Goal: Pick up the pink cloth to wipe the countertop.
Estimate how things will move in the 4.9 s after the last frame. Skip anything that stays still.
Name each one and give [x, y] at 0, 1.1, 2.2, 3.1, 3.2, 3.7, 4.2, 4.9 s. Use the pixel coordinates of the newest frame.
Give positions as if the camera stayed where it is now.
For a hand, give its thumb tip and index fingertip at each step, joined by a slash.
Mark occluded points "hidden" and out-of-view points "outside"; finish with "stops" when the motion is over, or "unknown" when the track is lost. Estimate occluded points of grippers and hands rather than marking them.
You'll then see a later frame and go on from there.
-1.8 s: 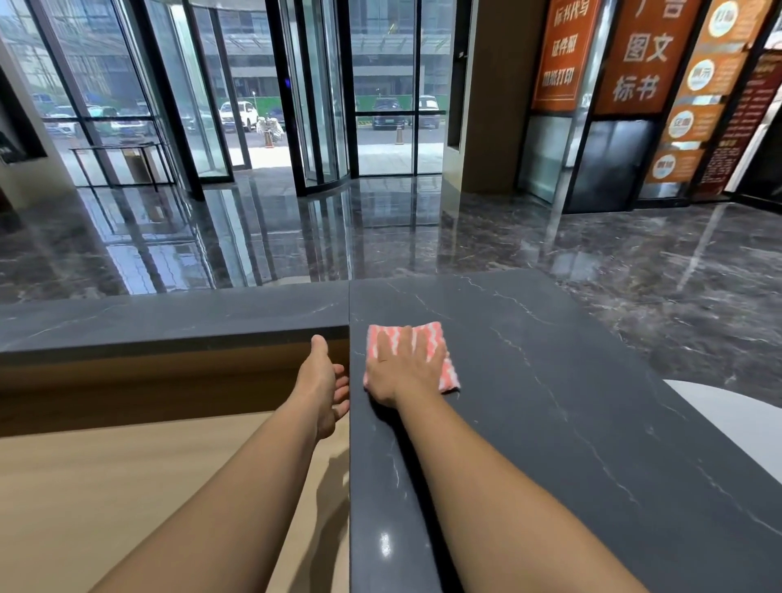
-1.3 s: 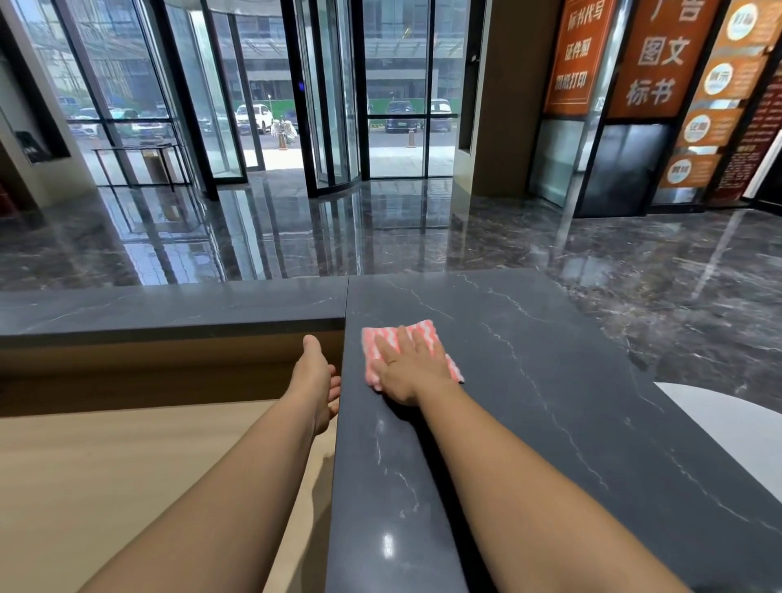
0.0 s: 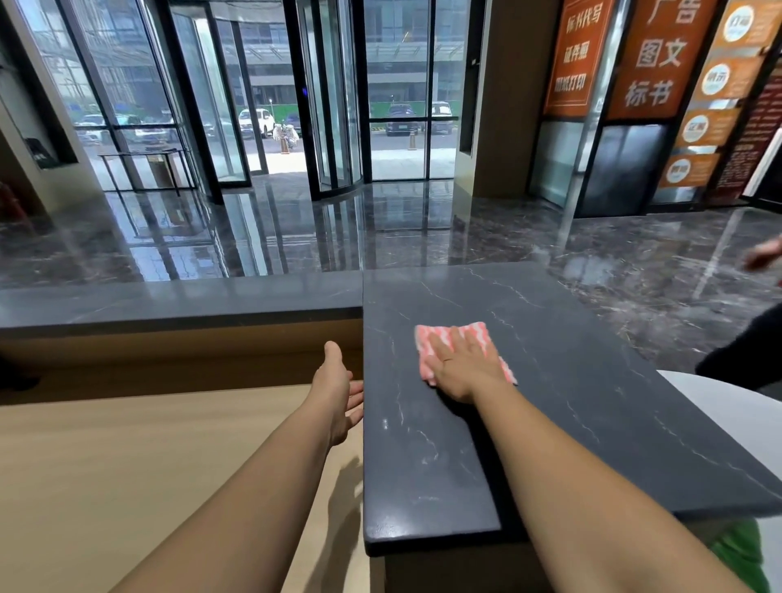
pink and white striped cloth: [461, 355] [443, 395] [396, 450] [429, 498] [409, 501] [519, 485] [403, 460] [375, 322]
left hand: [334, 345]/[354, 372] [329, 379]/[353, 408] [315, 425]/[357, 452] [321, 466]/[361, 486] [319, 471]/[357, 483] [352, 472]/[389, 517] [313, 399]/[335, 417] [321, 298]/[345, 309]
right hand: [433, 354]/[431, 330] [408, 401]/[406, 365] [357, 476]/[347, 422] [384, 518]/[378, 450] [363, 542]/[345, 470] [524, 532]/[480, 470] [379, 488]/[336, 482] [354, 339]/[339, 324]

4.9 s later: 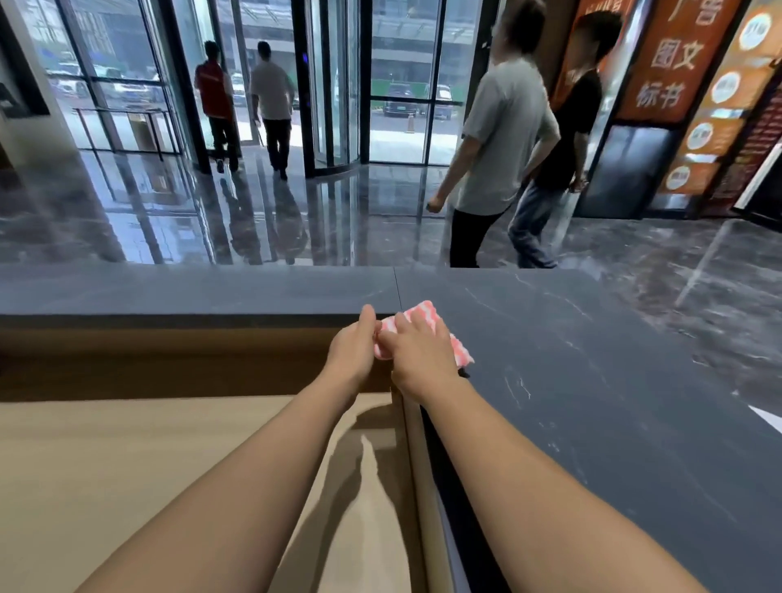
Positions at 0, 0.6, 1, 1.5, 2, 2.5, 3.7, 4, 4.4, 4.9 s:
pink and white striped cloth: [424, 336] [433, 342] [442, 382] [479, 491] outside outside outside outside outside outside
left hand: [366, 306]/[389, 320] [379, 307]/[418, 349] [380, 344]/[408, 403] [388, 452]/[449, 526] outside outside outside outside outside outside
right hand: [400, 357]/[379, 336] [395, 356]/[389, 333] [399, 400]/[390, 386] [417, 528]/[397, 501] outside outside/[523, 577] outside outside outside outside

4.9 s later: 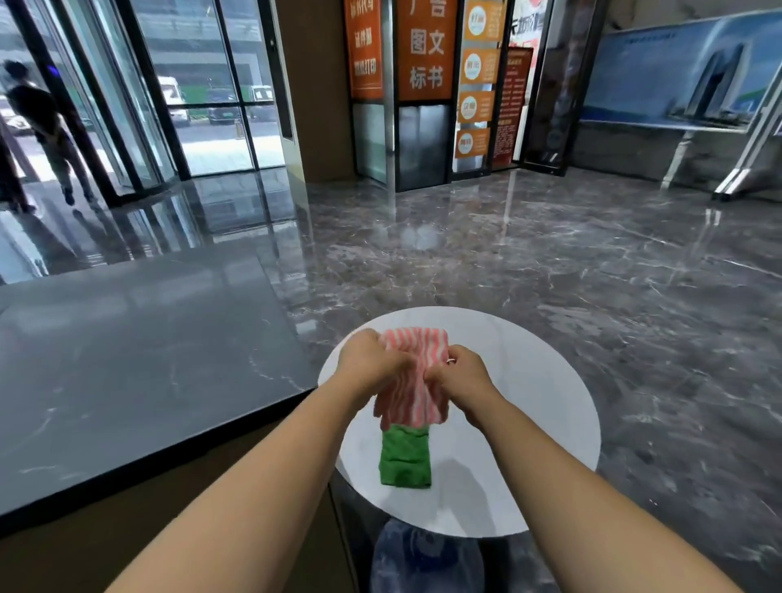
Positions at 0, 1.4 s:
pink and white striped cloth: [412, 377] [477, 454]
left hand: [412, 360]/[399, 356] [460, 471]/[468, 435]
right hand: [431, 380]/[430, 370] [484, 464]/[487, 434]

